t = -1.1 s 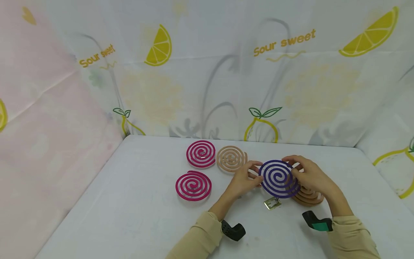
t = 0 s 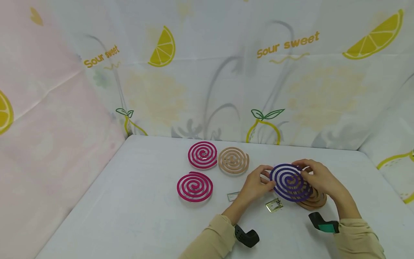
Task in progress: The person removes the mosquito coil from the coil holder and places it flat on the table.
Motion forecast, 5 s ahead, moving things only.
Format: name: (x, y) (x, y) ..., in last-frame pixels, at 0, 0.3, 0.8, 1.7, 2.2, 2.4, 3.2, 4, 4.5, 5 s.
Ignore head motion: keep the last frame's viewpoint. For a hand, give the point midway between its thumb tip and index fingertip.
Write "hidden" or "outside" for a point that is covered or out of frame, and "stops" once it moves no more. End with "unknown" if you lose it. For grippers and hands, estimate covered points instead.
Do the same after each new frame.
purple mosquito coil: (290, 182) (293, 183) (296, 184) (302, 188) (306, 189) (307, 190) stops
left hand: (272, 177) (274, 178) (277, 180) (282, 183) (288, 185) (289, 186) (291, 187) (291, 187) (289, 184) (286, 179)
right hand: (294, 170) (296, 171) (299, 173) (304, 175) (309, 176) (310, 176) (310, 178) (310, 179) (308, 178) (303, 171)

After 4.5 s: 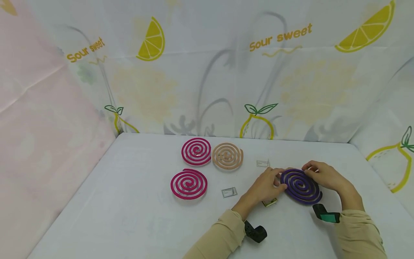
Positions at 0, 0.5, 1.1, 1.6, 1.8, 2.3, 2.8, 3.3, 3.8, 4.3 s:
left hand: (283, 179) (280, 174) (267, 164) (250, 159) (245, 157) (229, 150) (215, 149) stops
right hand: (301, 172) (296, 165) (282, 163) (267, 161) (263, 160) (250, 159) (241, 156) stops

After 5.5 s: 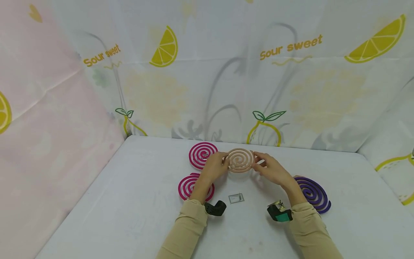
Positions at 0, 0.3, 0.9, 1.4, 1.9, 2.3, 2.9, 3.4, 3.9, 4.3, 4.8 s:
beige mosquito coil: (240, 160) (243, 159) (249, 162) (253, 165) (256, 165) (258, 166) (264, 167) (269, 168) (273, 169) (276, 171) (278, 172)
left hand: (226, 159) (227, 154) (232, 154) (238, 156) (240, 157) (243, 159) (247, 162) (251, 164) (255, 166) (257, 168) (260, 171)
right hand: (249, 159) (253, 157) (258, 157) (260, 158) (263, 158) (265, 158) (271, 156) (275, 156) (278, 157) (280, 158) (282, 159)

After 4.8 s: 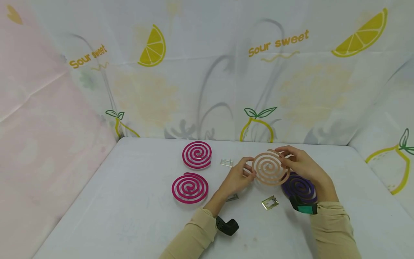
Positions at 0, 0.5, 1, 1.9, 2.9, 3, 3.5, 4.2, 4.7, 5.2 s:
beige mosquito coil: (270, 168) (270, 169) (272, 168) (285, 172) (294, 178) (295, 178) (299, 182) (300, 184) (301, 186) (302, 188)
left hand: (252, 168) (252, 167) (254, 164) (266, 169) (275, 174) (276, 175) (280, 177) (282, 180) stops
right hand: (274, 155) (275, 158) (277, 155) (288, 159) (295, 165) (295, 166) (299, 169) (300, 172) stops

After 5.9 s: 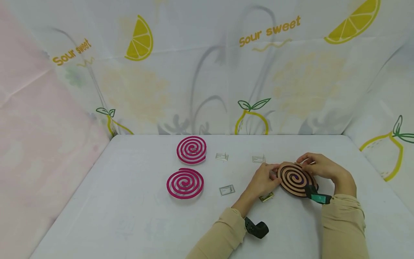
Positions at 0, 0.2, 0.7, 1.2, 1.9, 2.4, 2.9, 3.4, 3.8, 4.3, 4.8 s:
left hand: (277, 173) (278, 173) (278, 172) (276, 169) (268, 165) (258, 163) (245, 160) (235, 159) (229, 159) (223, 159) (211, 160)
right hand: (296, 165) (296, 165) (295, 164) (292, 157) (280, 154) (271, 157) (264, 158) (255, 161) (250, 163) (246, 165) (237, 165)

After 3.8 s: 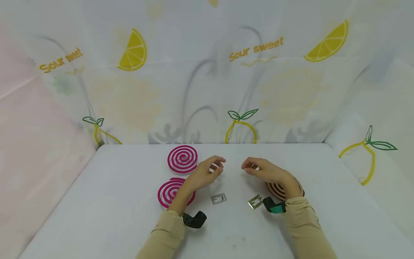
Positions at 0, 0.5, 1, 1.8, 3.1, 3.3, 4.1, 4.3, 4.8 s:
left hand: (221, 166) (215, 166) (203, 167) (183, 170) (161, 184) (162, 186) stops
right hand: (241, 170) (237, 172) (228, 172) (212, 174) (188, 188) (187, 191) stops

